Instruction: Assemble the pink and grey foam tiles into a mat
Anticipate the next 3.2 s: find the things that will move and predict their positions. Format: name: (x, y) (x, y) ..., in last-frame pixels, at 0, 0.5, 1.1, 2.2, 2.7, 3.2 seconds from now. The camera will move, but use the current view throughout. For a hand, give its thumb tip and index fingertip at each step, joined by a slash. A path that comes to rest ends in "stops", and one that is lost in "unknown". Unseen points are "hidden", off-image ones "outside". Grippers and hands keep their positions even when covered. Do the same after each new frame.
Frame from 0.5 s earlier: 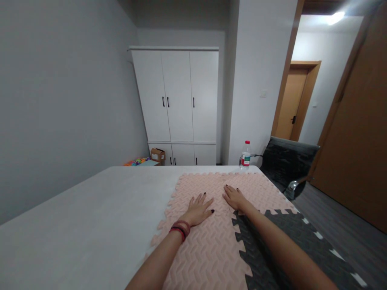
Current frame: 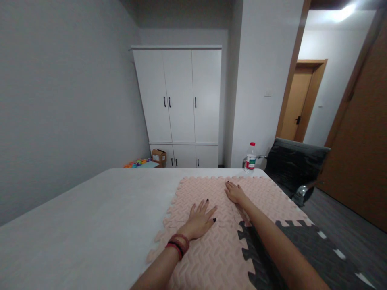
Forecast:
grey foam tile: (299, 258) (299, 258) (299, 258) (295, 269) (291, 266) (306, 271)
left hand: (214, 220)/(217, 207) (214, 219)/(216, 206) (215, 219)/(215, 206) (252, 249)/(246, 229) outside outside
right hand: (226, 189)/(226, 184) (223, 185)/(223, 179) (221, 221)/(228, 205) outside outside outside

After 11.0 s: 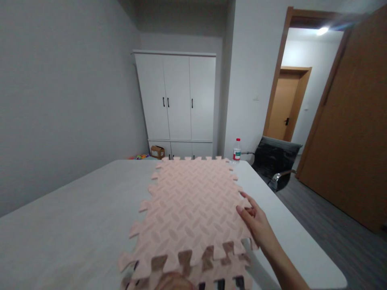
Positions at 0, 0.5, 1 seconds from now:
pink foam tile: (190, 205) (194, 238) (188, 234)
right hand: (240, 207)/(240, 194) (292, 237)/(289, 225) (314, 242)/(315, 241)

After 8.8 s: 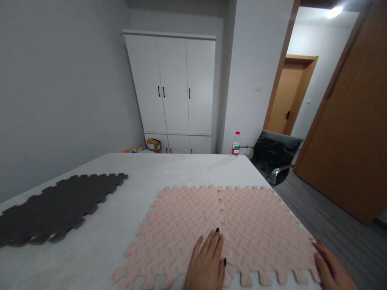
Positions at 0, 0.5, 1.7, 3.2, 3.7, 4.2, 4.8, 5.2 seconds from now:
grey foam tile: (59, 205) (59, 205) (59, 205) hidden (209, 152) (237, 172) stops
left hand: (220, 261)/(226, 239) (223, 262)/(226, 239) (230, 271)/(227, 243) unknown
right hand: (317, 259)/(314, 247) (232, 187)/(233, 172) (208, 201)/(213, 190) (216, 190)/(217, 183) (264, 173)/(252, 173) (270, 177)/(270, 177) (267, 184)/(268, 183) (266, 184)/(268, 185)

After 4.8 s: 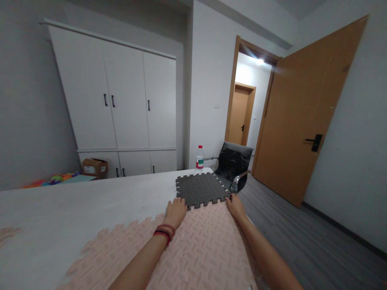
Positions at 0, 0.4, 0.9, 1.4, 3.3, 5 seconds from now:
pink foam tile: (6, 236) (6, 236) (6, 236) (6, 236) (6, 236) (125, 191)
left hand: (187, 207)/(184, 202) (189, 208)/(185, 202) (197, 211)/(198, 202) (201, 212)/(200, 205) unknown
right hand: (228, 197)/(229, 196) (227, 197)/(229, 197) (224, 199)/(221, 194) (217, 197)/(221, 195) (217, 200)/(223, 196) (217, 200)/(222, 197)

